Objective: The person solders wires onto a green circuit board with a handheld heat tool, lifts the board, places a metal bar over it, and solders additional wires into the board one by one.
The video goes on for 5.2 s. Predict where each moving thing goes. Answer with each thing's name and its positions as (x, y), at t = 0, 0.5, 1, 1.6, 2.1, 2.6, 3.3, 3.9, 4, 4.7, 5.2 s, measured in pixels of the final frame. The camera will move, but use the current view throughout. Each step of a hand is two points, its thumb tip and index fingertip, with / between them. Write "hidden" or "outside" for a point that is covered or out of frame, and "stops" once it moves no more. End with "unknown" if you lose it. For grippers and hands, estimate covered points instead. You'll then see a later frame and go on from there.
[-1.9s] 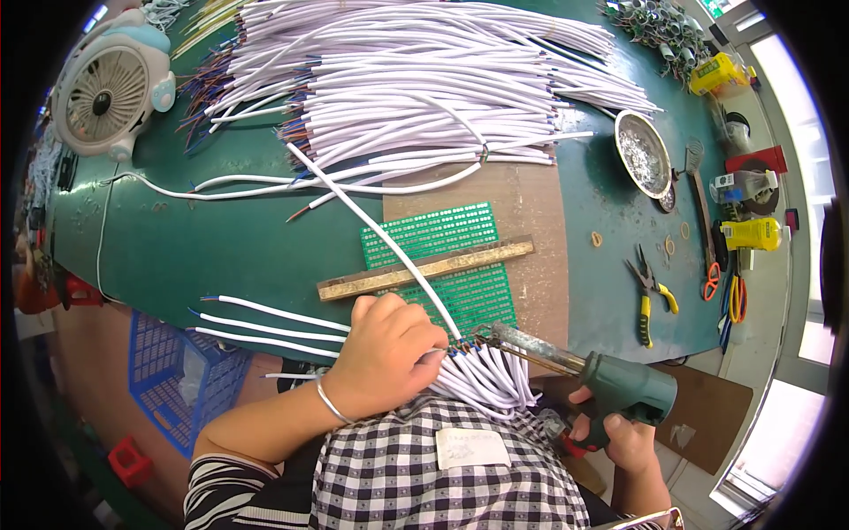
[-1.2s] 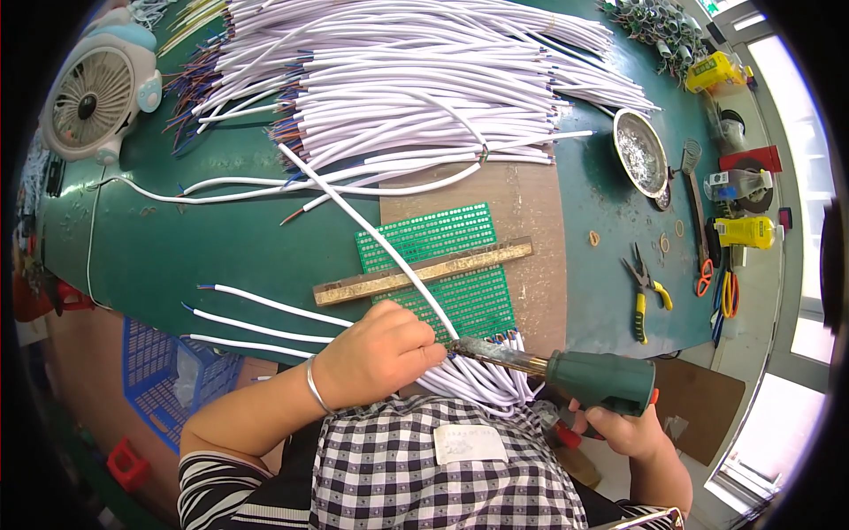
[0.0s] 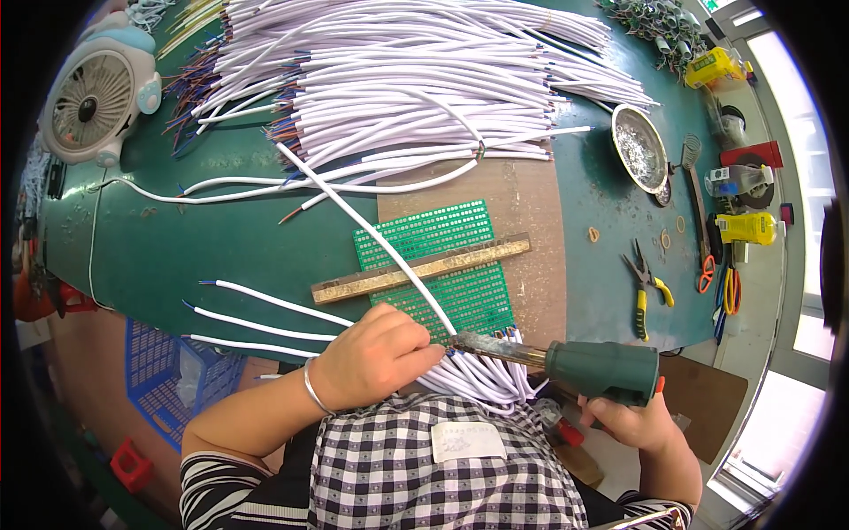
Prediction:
green soldering gun: (568, 363) (561, 354) (585, 352) (644, 344) (675, 351) (665, 357) (614, 385) (614, 381) (611, 378) (606, 393) (596, 404)
white cable: (378, 237) (378, 237) (378, 237) (378, 237) (378, 237) (378, 237) (371, 242) (293, 335) (276, 362) (323, 348) (325, 351)
left hand: (418, 367)/(435, 353) (419, 370)/(439, 354) (421, 367)/(437, 354) (421, 363)/(434, 352) (512, 224)/(518, 210) (696, 96)/(684, 88) (448, 336)/(454, 324) (410, 361)/(417, 351) (410, 363)/(413, 356) (457, 334)/(455, 324) (454, 342)/(457, 336)
right hand: (586, 411)/(579, 376) (583, 405)/(576, 370) (595, 398)/(583, 366) (645, 378)/(622, 348) (664, 379)/(657, 350) (655, 381)/(647, 353) (610, 426)/(573, 386) (606, 422)/(576, 382) (604, 419)/(572, 383) (600, 430)/(567, 391) (583, 442)/(561, 405)

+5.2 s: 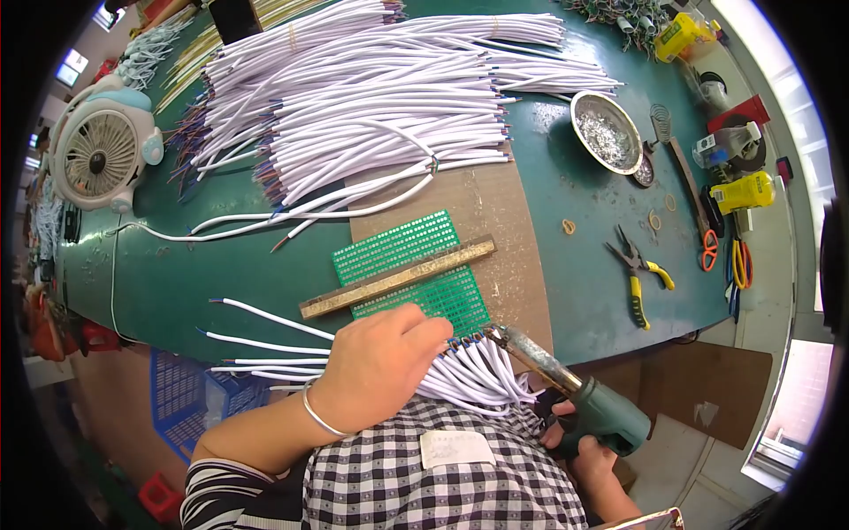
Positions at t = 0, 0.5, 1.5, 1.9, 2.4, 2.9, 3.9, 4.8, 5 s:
green soldering gun: (594, 400) (573, 417) (557, 408) (557, 405) (570, 405) (595, 342) (642, 332) (632, 337) (627, 335)
white cable: hidden hidden hidden hidden hidden hidden (391, 84) (313, 304) (343, 324)
left hand: (433, 347)/(434, 341) (435, 351)/(432, 348) (436, 349)/(431, 348) (437, 348)/(433, 347) (436, 348)/(432, 347) (433, 348)/(427, 345) (497, 96)/(492, 92) (445, 341)/(435, 326) (458, 351)/(443, 344)
right hand: (582, 441)/(559, 405) (555, 443)/(545, 426) (544, 442)/(550, 417) (549, 436)/(551, 419) (556, 440)/(558, 416) (586, 389)/(551, 364) (637, 361)/(621, 337) (629, 370)/(608, 342) (623, 372)/(601, 339)

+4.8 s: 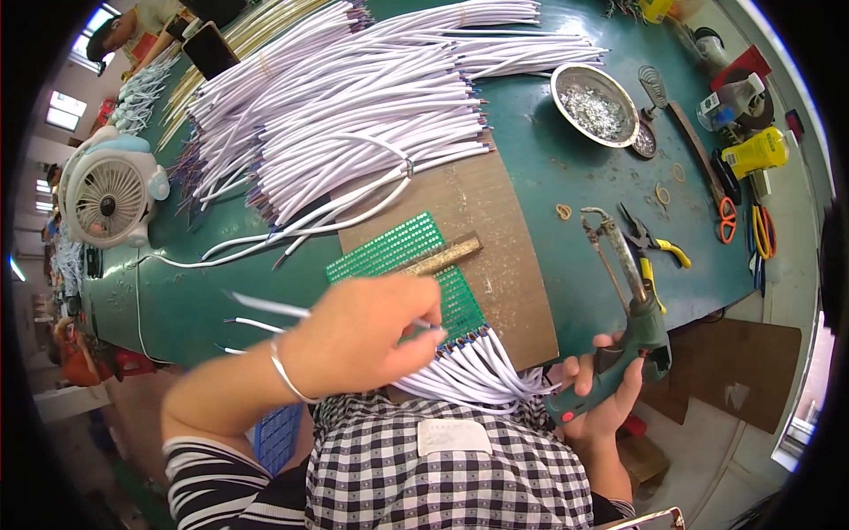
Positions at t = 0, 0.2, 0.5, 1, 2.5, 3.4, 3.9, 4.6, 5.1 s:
green soldering gun: (645, 325) (638, 323) (623, 334) (632, 382) (583, 405) (576, 395) (574, 397) (612, 373) (580, 388)
white cable: (305, 313) (339, 327) (335, 328) (325, 348) (339, 374) (337, 367) stops
left hand: (435, 341)/(424, 326) (455, 349)/(439, 343) (455, 346)/(439, 345) (438, 343)/(440, 329) (447, 346)/(441, 341) stops
right hand: (643, 361)/(619, 331) (636, 363)/(610, 328) (622, 381)/(595, 338) (623, 430)/(587, 388) (567, 438)/(563, 425) (569, 426)/(567, 410) (565, 427)/(571, 409) (598, 416)/(578, 384) (576, 425)/(570, 405)

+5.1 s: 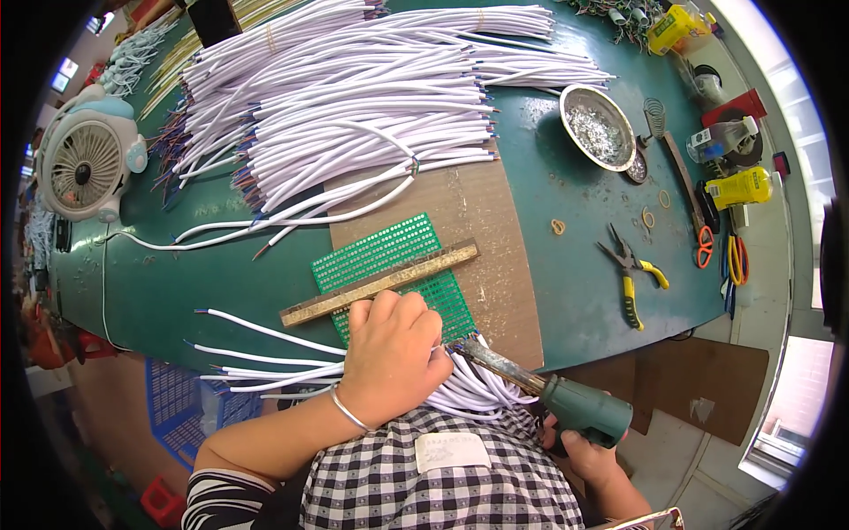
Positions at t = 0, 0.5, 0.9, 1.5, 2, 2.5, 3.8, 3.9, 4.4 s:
green soldering gun: (562, 397) (561, 396) (559, 395) (616, 369) (602, 382) (634, 355) (596, 387) (587, 401) (564, 415)
left hand: (434, 351)/(429, 345) (435, 352)/(429, 345) (433, 353)/(429, 347) (433, 354)/(429, 345) (430, 351)/(426, 344) (471, 181)/(468, 172) (445, 345)/(446, 335) stops
right hand: (559, 433)/(551, 414) (558, 431)/(557, 403) (558, 430)/(558, 401) (611, 412)/(597, 366) (597, 422)/(571, 385) (629, 388)/(611, 360) (580, 424)/(569, 387) (571, 435)/(563, 401) (545, 441)/(540, 427)

